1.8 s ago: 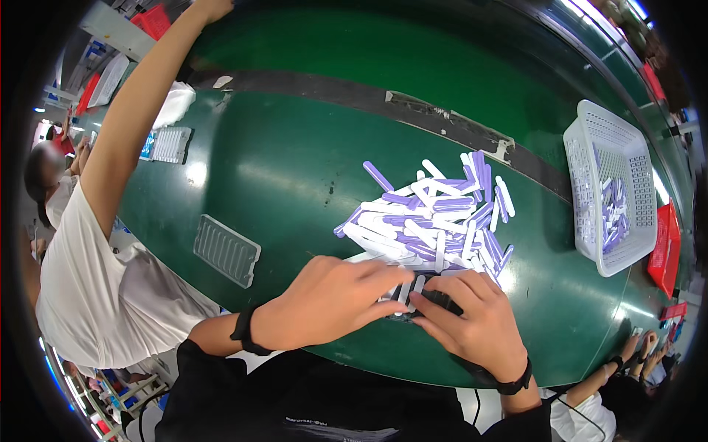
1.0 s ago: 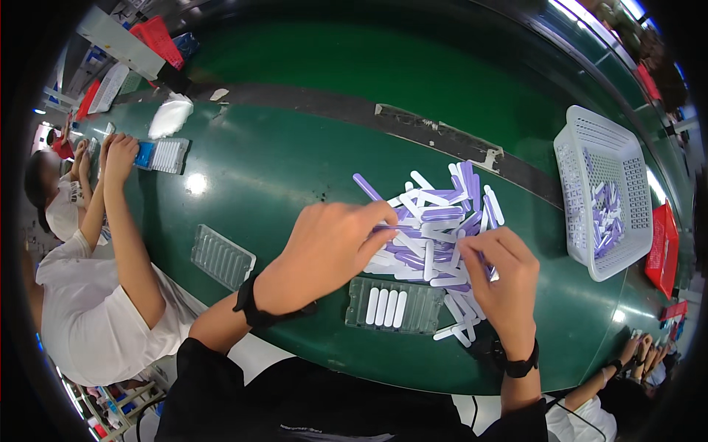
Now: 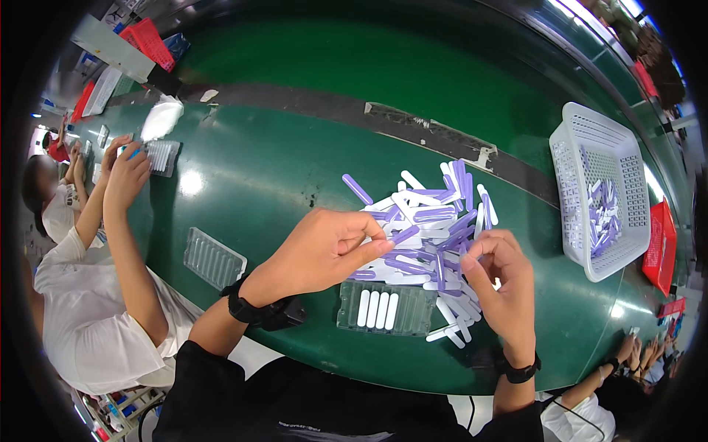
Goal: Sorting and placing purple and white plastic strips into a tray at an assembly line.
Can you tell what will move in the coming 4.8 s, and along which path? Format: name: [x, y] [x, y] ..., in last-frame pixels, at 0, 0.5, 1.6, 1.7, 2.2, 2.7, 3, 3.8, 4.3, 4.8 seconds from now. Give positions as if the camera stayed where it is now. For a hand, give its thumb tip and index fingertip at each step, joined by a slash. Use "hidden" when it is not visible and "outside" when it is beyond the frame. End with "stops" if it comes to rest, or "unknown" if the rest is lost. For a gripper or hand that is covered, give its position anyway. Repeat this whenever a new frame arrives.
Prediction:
purple and white plastic strip: [403, 235] [401, 225] [402, 289] [400, 305] [402, 299] [393, 305] [391, 314] stops
purple and white plastic strip: hidden [408, 264] [445, 273] [438, 294] [418, 309] [410, 306] [408, 303] [411, 317] stops
purple and white plastic strip: hidden hidden hidden hidden hidden hidden hidden [340, 241] [348, 258] [355, 262]
purple and white plastic strip: hidden hidden hidden hidden hidden hidden hidden [408, 255] [414, 263] [427, 258]
left hand: [382, 247]/[374, 249] [380, 239]/[373, 238] [395, 280]/[394, 274] [402, 313]/[397, 304] [388, 339]/[398, 307] [368, 334]/[383, 316] [363, 264]/[349, 256] [342, 247]/[337, 249] [344, 253]/[349, 265] [347, 273]/[348, 273]
right hand: [460, 266]/[468, 262] [430, 278]/[432, 272] [446, 283]/[442, 278] [445, 298]/[442, 291] [445, 310]/[436, 303] [434, 323]/[425, 308] [425, 323]/[423, 297] [421, 263]/[427, 256] [421, 269]/[429, 264] [432, 263]/[437, 260]

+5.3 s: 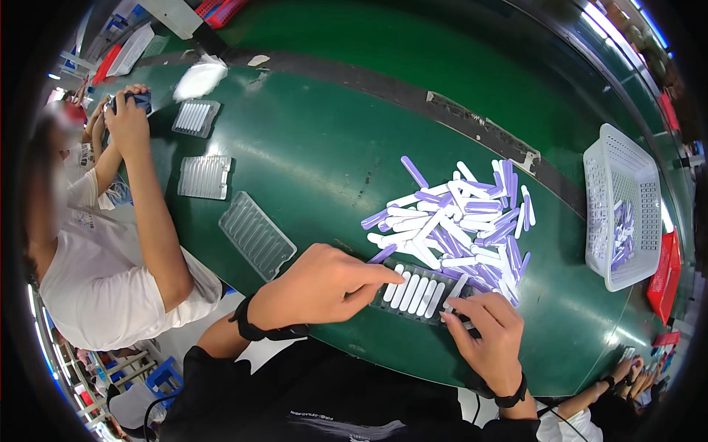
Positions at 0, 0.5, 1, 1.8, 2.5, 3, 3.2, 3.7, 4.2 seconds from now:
clear slotted plastic tray: [418, 294] [418, 294] [401, 298] [269, 174] [243, 128] stops
clear slotted plastic tray: [257, 235] [257, 235] [257, 235] [278, 289] [338, 286] [368, 296] stops
purple and white plastic strip: [394, 283] [389, 289] [373, 293] hidden hidden hidden hidden hidden hidden
purple and white plastic strip: [456, 291] [440, 306] [429, 303] hidden hidden hidden hidden hidden hidden
left hand: [378, 288]/[397, 279] [369, 320]/[390, 296] [353, 321]/[372, 309] [337, 320]/[295, 272] [376, 333]/[352, 271] [383, 266]/[365, 249] [383, 257]/[366, 246] [376, 253]/[361, 245] [368, 253]/[358, 246]
right hand: [444, 319]/[452, 302] [444, 345]/[437, 323] [431, 328]/[441, 284] [289, 201]/[286, 152] [290, 110]/[311, 84] [468, 285]/[469, 276] [468, 278]/[473, 272] [442, 283]/[445, 270] [442, 280]/[448, 272]

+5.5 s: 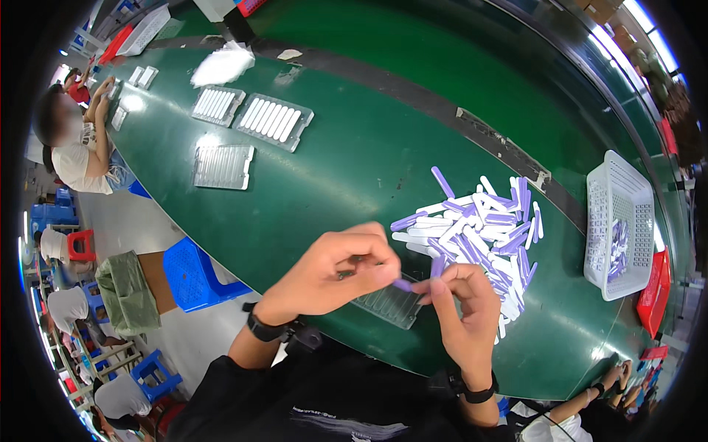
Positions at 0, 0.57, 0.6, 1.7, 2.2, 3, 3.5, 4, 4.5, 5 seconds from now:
purple and white plastic strip: [403, 285] [385, 294] [388, 293] [410, 313] [410, 313] [410, 313] [410, 313] [410, 313] [410, 313] hidden
purple and white plastic strip: [436, 272] [408, 289] [410, 289] [427, 318] [427, 318] [427, 318] [427, 318] [427, 318] [427, 318] hidden
purple and white plastic strip: hidden hidden hidden [442, 278] [438, 281] [386, 303] [397, 298] [395, 307] stops
purple and white plastic strip: hidden hidden hidden [447, 290] [445, 293] [446, 306] [424, 302] [417, 316] [417, 316] hidden
purple and white plastic strip: hidden hidden hidden hidden hidden hidden [404, 217] [404, 217] [409, 238] [439, 271]
purple and white plastic strip: hidden hidden hidden hidden hidden hidden hidden hidden [491, 290] [467, 286]
left hand: [393, 260]/[387, 279] [379, 303]/[391, 290] [383, 304]/[395, 290] [423, 272]/[426, 266] [419, 275]/[424, 267] [396, 305]/[389, 297] [381, 332]/[391, 300] [394, 220]/[386, 209] [398, 251]/[390, 252] [439, 291]/[435, 293]
right hand: [430, 284]/[436, 283] [396, 321]/[405, 307] [396, 324]/[405, 309] [448, 310]/[457, 310] [451, 304]/[459, 296] [443, 319]/[455, 313] [408, 342]/[417, 316] [493, 291]/[500, 288] [488, 297]/[494, 294] [464, 295]/[470, 277]

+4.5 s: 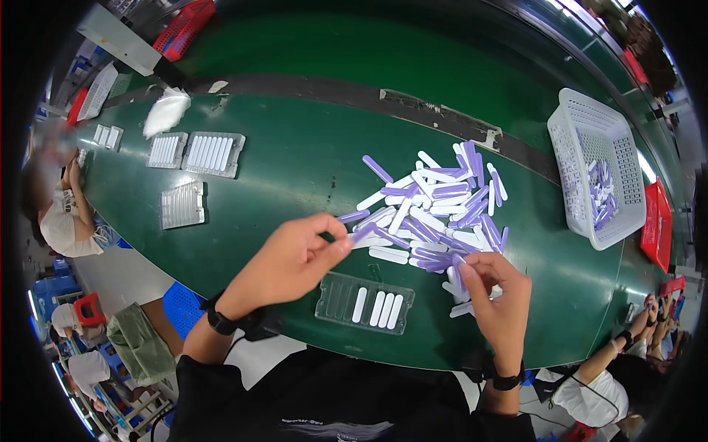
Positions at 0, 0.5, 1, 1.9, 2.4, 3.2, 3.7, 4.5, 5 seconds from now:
purple and white plastic strip: [362, 233] [393, 261] [367, 263] [346, 277] [350, 285] [338, 301] stops
purple and white plastic strip: [459, 269] [417, 272] [409, 274] [378, 287] [375, 295] [367, 307] [367, 307] [367, 307] hidden
purple and white plastic strip: [352, 218] [352, 218] [352, 218] [352, 218] [352, 218] [352, 223] [364, 229] [324, 274] [340, 290]
purple and white plastic strip: hidden hidden hidden hidden hidden [393, 238] [399, 233] [371, 275] [359, 294]
left hand: [348, 248]/[342, 251] [390, 281]/[391, 284] [367, 277]/[360, 283] [334, 287]/[335, 276] [353, 321]/[352, 295] [345, 228]/[333, 220] [351, 250]/[347, 253] [316, 291]/[316, 278] [333, 327]/[337, 303]
right hand: [461, 275]/[466, 271] [420, 281]/[425, 261] [412, 284]/[415, 264] [384, 295]/[384, 278] [397, 311]/[381, 302] [404, 249]/[409, 242] [400, 252]/[398, 250] [387, 297]/[381, 285] [372, 332]/[362, 311]

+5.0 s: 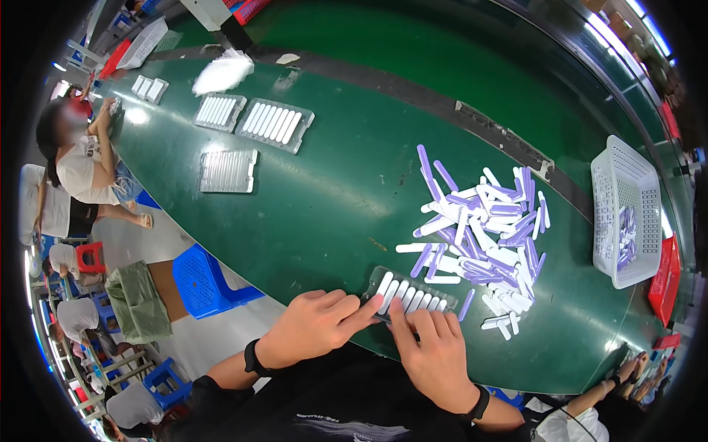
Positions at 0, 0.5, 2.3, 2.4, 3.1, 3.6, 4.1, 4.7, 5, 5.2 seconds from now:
clear slotted plastic tray: [410, 298] [410, 298] [408, 300] [407, 298] [353, 161] [309, 131] [289, 126] stops
clear slotted plastic tray: [229, 171] [229, 171] [229, 171] [229, 171] [227, 183] [311, 279] [406, 306] [411, 313] stops
purple and white plastic strip: hidden hidden hidden hidden hidden hidden [436, 260] [436, 256] [439, 257] [471, 236]
left hand: [367, 321]/[378, 299] [377, 326]/[387, 293] [381, 326]/[399, 290] [380, 324]/[399, 289] [258, 213]/[229, 178] [337, 318]/[319, 276] [417, 340]/[409, 305] [422, 276]/[399, 264] [420, 273]/[402, 260] [415, 273]/[402, 265]
right hand: [404, 333]/[400, 310] [402, 329]/[405, 302] [424, 336]/[446, 292] [423, 335]/[445, 289] [369, 194]/[388, 151] [318, 161]/[337, 123] [430, 171]/[434, 157] [440, 267]/[443, 248] [443, 264]/[447, 248] [472, 254]/[475, 244]

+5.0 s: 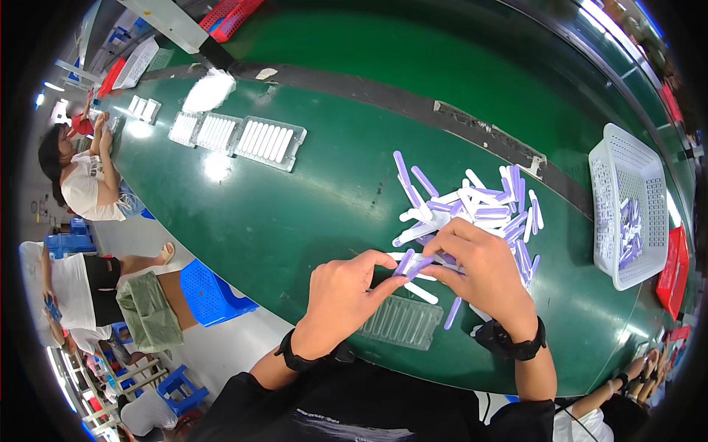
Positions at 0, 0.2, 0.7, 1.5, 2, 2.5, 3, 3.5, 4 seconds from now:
purple and white plastic strip: [403, 264] [413, 272] [392, 326] hidden hidden [396, 324] stops
purple and white plastic strip: [419, 266] [450, 245] [420, 324] stops
purple and white plastic strip: hidden hidden hidden hidden hidden [451, 278] [368, 279] [380, 310] [372, 312]
purple and white plastic strip: [452, 312] [452, 312] [452, 312] [452, 312] [463, 319] [465, 303] [466, 302] [430, 310] [423, 322]
left hand: [407, 280]/[389, 268] [402, 280]/[389, 273] [386, 331]/[394, 320] [407, 334]/[411, 317] [448, 295]/[445, 285] [454, 288]/[446, 277] [354, 289]/[357, 286] [368, 337]/[373, 319] [369, 337]/[367, 317]
right hand: [429, 272]/[432, 255] [457, 261]/[460, 251] [424, 355]/[420, 334] [435, 346]/[436, 336] [471, 335]/[474, 318] [466, 325]/[472, 313] [471, 306]/[474, 301] [447, 324]/[440, 313] [424, 350]/[418, 340]

